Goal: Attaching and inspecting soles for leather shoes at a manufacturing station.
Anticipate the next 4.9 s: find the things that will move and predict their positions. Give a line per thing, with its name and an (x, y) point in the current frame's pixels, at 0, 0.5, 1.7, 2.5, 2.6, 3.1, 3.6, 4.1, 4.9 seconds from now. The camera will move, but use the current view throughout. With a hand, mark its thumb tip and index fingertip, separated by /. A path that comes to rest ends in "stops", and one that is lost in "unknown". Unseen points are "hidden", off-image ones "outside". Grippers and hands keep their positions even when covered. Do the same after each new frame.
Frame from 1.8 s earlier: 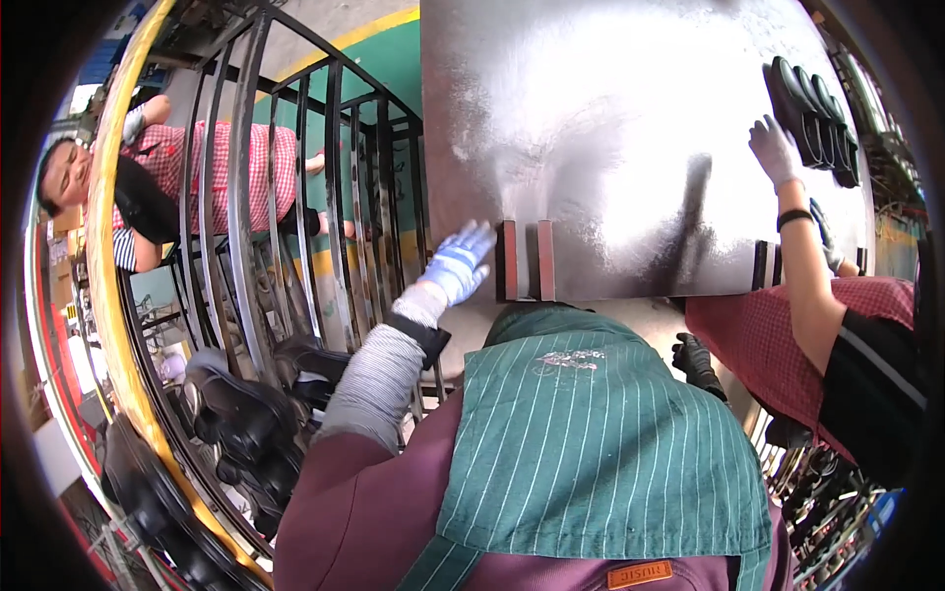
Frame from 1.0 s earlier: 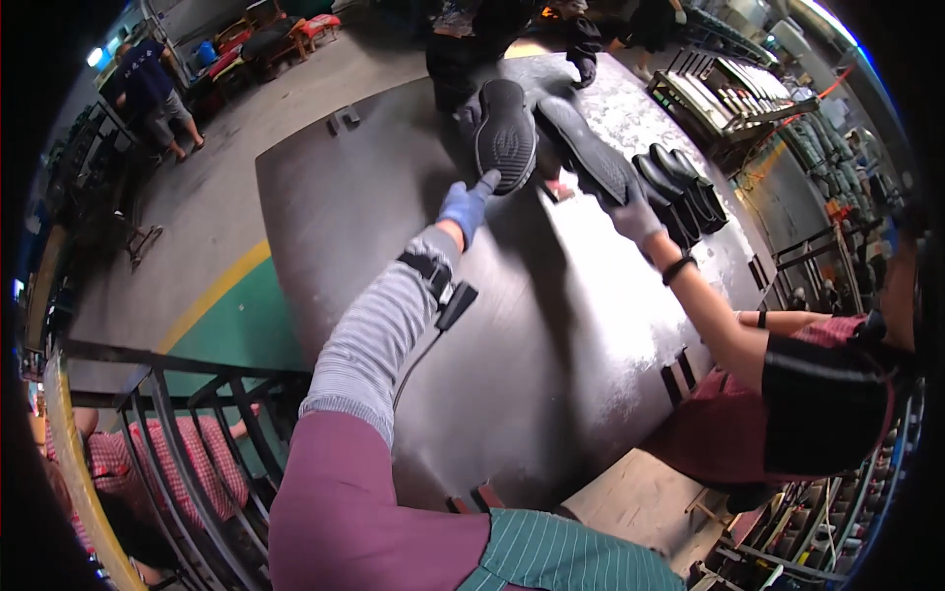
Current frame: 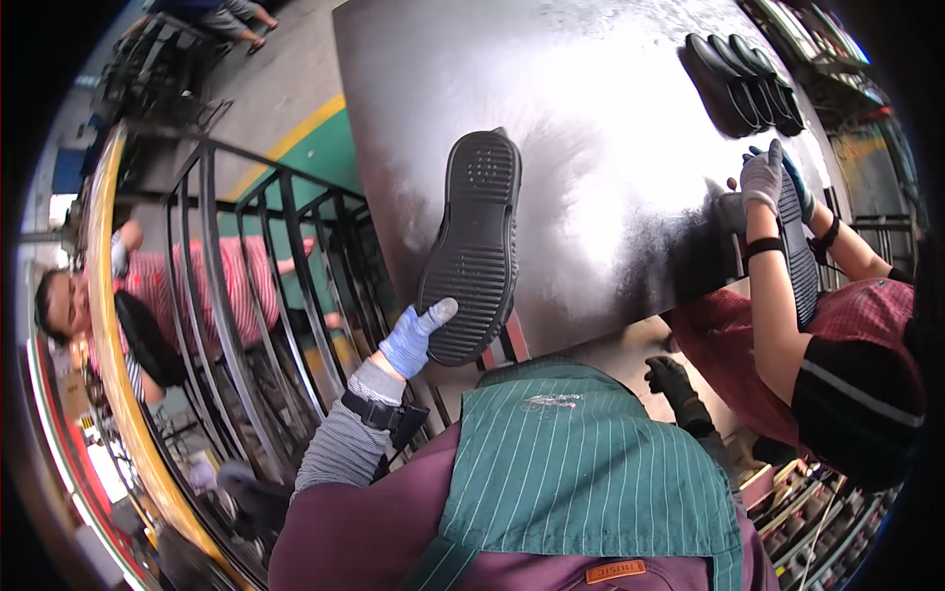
black leather shoe: (472, 248) (496, 351) (558, 442) (632, 191) (632, 191) (632, 191) (602, 200) (263, 271) (159, 449)
black leather shoe: (794, 244) (794, 244) (794, 244) (674, 71) (644, 100) (677, 244) (659, 210) (352, 193) (148, 380)
silver metal shoe last: hidden hidden (489, 362) (492, 270) (458, 243) (653, 74) (697, 57) stops
left hand: (452, 300)/(471, 293) (497, 435)/(499, 415) (591, 476)/(563, 431) (468, 341)/(460, 306) (447, 298)/(444, 267) (631, 86)/(623, 83) (656, 271)/(630, 248) (343, 309)/(329, 309) (83, 445)/(67, 419)
right hand: (650, 362)/(646, 364) (582, 318)/(570, 305) (566, 389)/(542, 374) (700, 87)/(701, 92) (705, 130)/(708, 134) (672, 318)/(669, 302) (649, 313)/(644, 303) (711, 235)/(715, 208) (663, 229)/(632, 193)

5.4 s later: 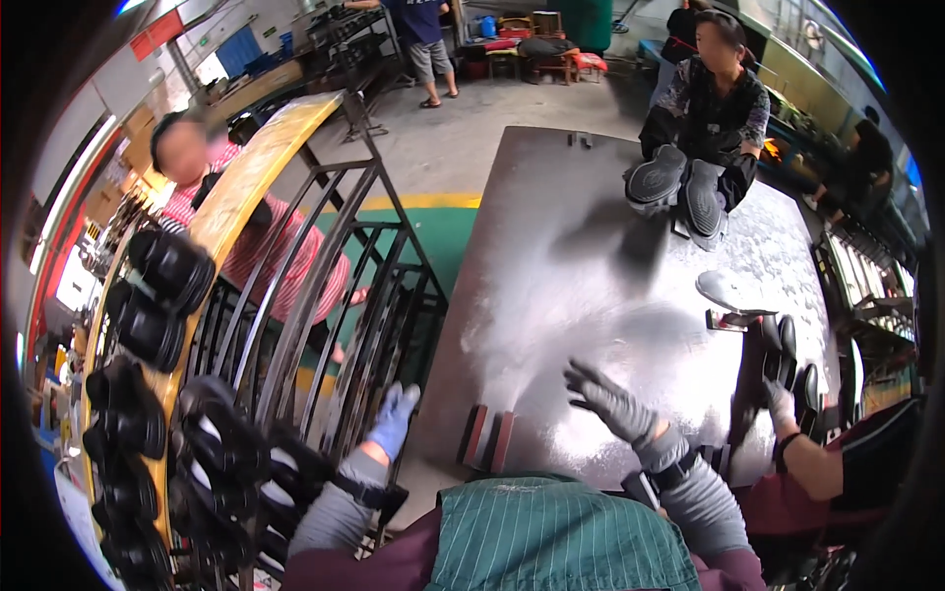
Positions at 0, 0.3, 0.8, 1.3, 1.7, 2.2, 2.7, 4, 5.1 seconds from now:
black leather shoe: (654, 177) (654, 177) (663, 175) (647, 193) (550, 302) (483, 426) (488, 465) (638, 477) (689, 410)
black leather shoe: (704, 199) (704, 199) (704, 199) (695, 211) (663, 302) (645, 343) (651, 353) (651, 353) (629, 419)
silver metal shoe last: hidden hidden hidden hidden hidden hidden hidden (488, 476) (725, 294)
left hand: (418, 395)/(405, 376) (530, 296)/(513, 278) (649, 196)/(630, 199) (640, 225)/(628, 242) (543, 344)/(542, 335) (483, 455)/(489, 455) (522, 375)/(527, 365) (468, 509)/(467, 493) (624, 367)/(638, 359)
right hand: (598, 377)/(581, 353) (686, 341)/(679, 332) (738, 245)/(744, 258) (701, 258)/(687, 257) (678, 356)/(663, 353) (643, 399)/(624, 398) (519, 380)/(515, 368) (613, 516)/(628, 502) (640, 484)/(645, 478)

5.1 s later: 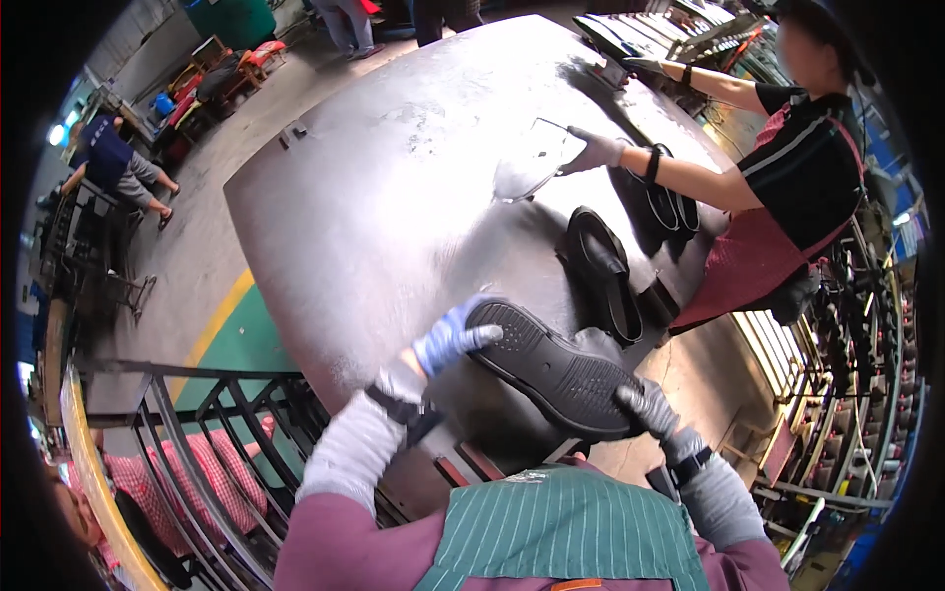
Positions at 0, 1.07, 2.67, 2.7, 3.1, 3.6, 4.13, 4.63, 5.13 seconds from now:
black leather shoe: (602, 273) (602, 273) (602, 273) (602, 273) (602, 273) (609, 294) (575, 327) (148, 428) hidden
black leather shoe: (554, 369) (460, 492) (590, 516) (581, 496) (545, 304) (557, 317) (515, 324) (147, 530) hidden
silver metal shoe last: hidden hidden (484, 548) (479, 534) (426, 465) (530, 200) (548, 168) hidden hidden
left hand: (500, 330)/(503, 302) (407, 411)/(406, 401) (517, 561)/(480, 552) (502, 554)/(473, 541) (437, 499)/(410, 469) (519, 224)/(495, 211) (560, 371)/(551, 359) (180, 480)/(181, 479) unknown
right hand: (618, 394)/(612, 374) (466, 439)/(453, 404) (602, 510)/(606, 502) (603, 493)/(608, 484) (578, 368)/(585, 359) (583, 390)/(590, 384) (608, 375)/(605, 368) (581, 391)/(583, 385) (557, 354)/(554, 358)

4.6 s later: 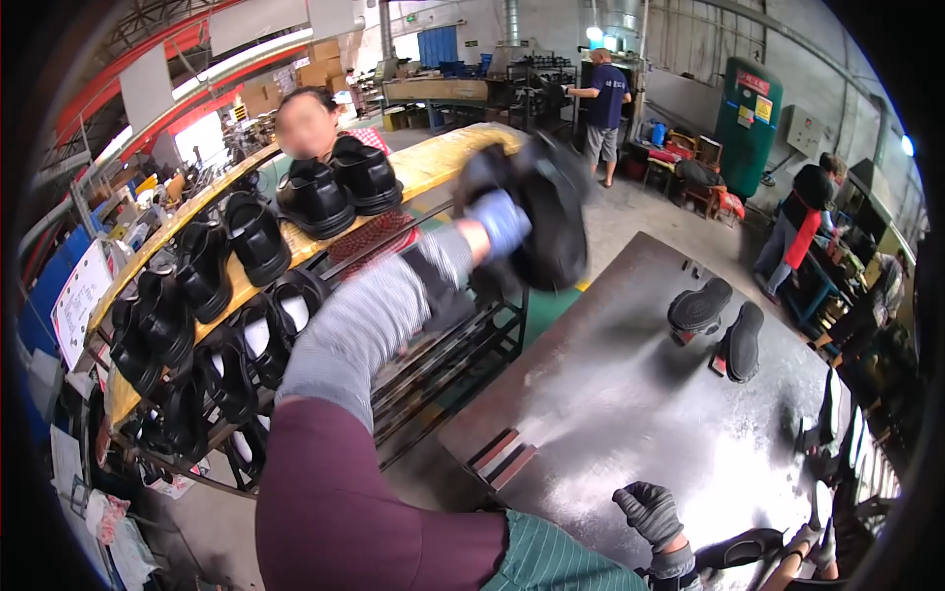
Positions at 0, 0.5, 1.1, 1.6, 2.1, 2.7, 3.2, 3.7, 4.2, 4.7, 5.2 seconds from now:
black leather shoe: (549, 214) hidden hidden hidden (450, 137) stops
black leather shoe: (495, 199) hidden hidden hidden (404, 148) stops
black leather shoe: (698, 306) (698, 306) (694, 305) (657, 330) (539, 416) (501, 469) (454, 498) (550, 577) (670, 501) stops
black leather shoe: (743, 341) (743, 341) (737, 330) (717, 364) (656, 428) (653, 436) (653, 436) (653, 436) (652, 434) (622, 481) (593, 438)
silver metal shoe last: hidden hidden hidden hidden hidden hidden (516, 428) (516, 428) (553, 397) (701, 408) (743, 417)
left hand: (506, 232)/(501, 232) (484, 95)/(479, 87) (696, 313)/(683, 325) (647, 352)/(644, 362) (519, 439)/(519, 442) (540, 410)/(549, 413) (514, 453)/(530, 455) (443, 494)/(442, 457) (520, 418)/(526, 408) (678, 409)/(685, 405) (589, 410)/(595, 408)
right hand: (620, 495)/(621, 500) (635, 477)/(628, 480) (742, 373)/(756, 385) (720, 410)/(711, 409) (661, 467)/(649, 468) (539, 424)/(541, 413) (502, 458)/(512, 447) (533, 585)/(547, 586) (652, 462)/(658, 460) (596, 537)/(608, 536) (625, 501)/(622, 502)

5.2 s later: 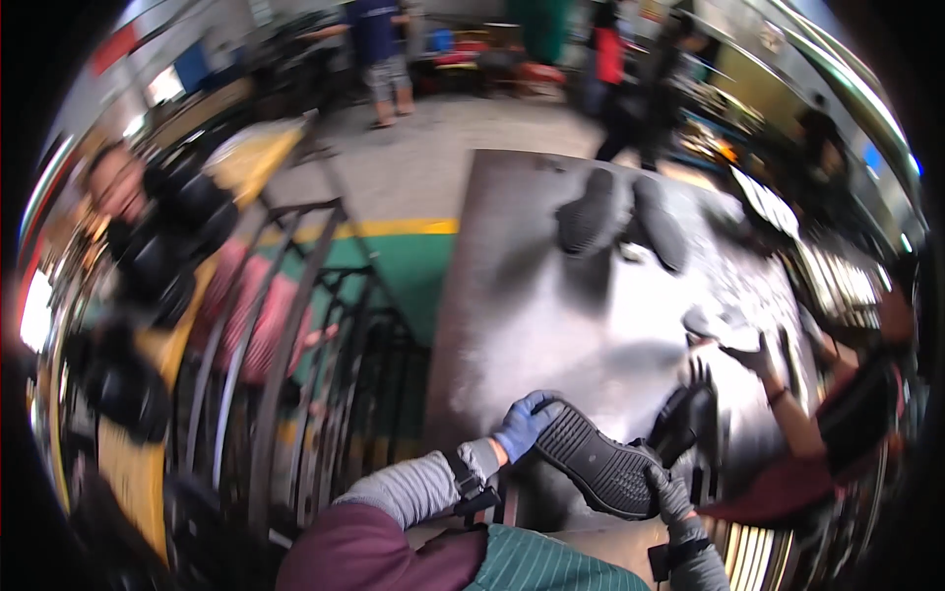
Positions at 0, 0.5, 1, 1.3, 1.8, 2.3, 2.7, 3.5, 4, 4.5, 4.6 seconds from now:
black leather shoe: (682, 421) (682, 421) (682, 421) (682, 421) (682, 421) (682, 421) (678, 450) (670, 448) (255, 428) hidden hidden
black leather shoe: (598, 458) (501, 494) (504, 525) (513, 549) outside (659, 436) (638, 445) (625, 443) (249, 479) hidden hidden
silver metal shoe last: hidden hidden hidden hidden (512, 547) (510, 520) (560, 415) (720, 337) (762, 310) stops
left hand: (559, 406)/(562, 397) (514, 383)/(509, 374) (501, 435)/(515, 427) (510, 442)/(524, 444) outside (497, 547)/(493, 531) (516, 439)/(516, 430) (630, 489)/(633, 468) (259, 453)/(252, 443) (374, 348)/(363, 311) (466, 280)/(462, 250)
right hand: (650, 470)/(643, 463) (519, 538)/(508, 518) (520, 458)/(514, 440) (499, 460)/(500, 441) (559, 584)/(544, 573) (624, 454)/(635, 446) (602, 510)/(617, 507) (648, 509)/(666, 485) (652, 458)/(663, 427) (632, 412)/(639, 365) (681, 344)/(685, 243)

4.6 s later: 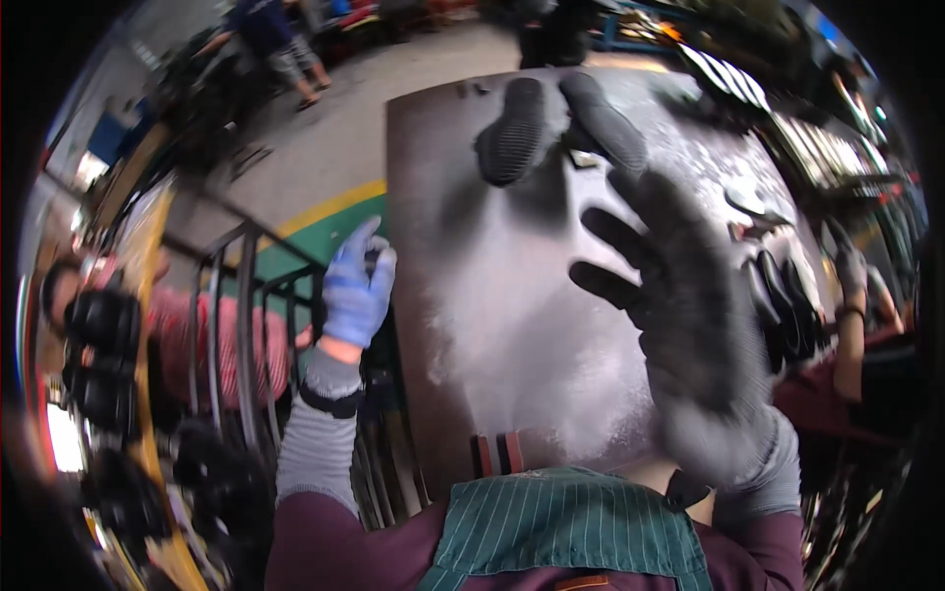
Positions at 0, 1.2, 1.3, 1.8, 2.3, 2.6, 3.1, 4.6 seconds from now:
black leather shoe: (512, 133) (502, 205) (513, 246) (504, 442) (511, 485) (524, 487) (533, 550) (687, 357)
black leather shoe: (602, 121) (609, 203) (633, 241) (632, 346) (631, 351) (631, 351) (631, 351) (625, 423)
silver metal shoe last: hidden hidden hidden hidden hidden hidden (506, 496) (678, 255)
left hand: (400, 248)/(389, 216) (505, 245)/(512, 247) (489, 297)/(497, 291) (500, 497)/(504, 478) (502, 404)/(513, 392) (523, 388)/(536, 388) (571, 555)/(563, 526) (646, 257)/(647, 241)
right hand: (637, 336)/(640, 160) (642, 251)/(635, 247) (640, 291)/(635, 285) (637, 406)/(621, 406) (501, 424)/(491, 404) (511, 415)/(504, 401) (567, 509)/(544, 500) (644, 476)/(654, 437)

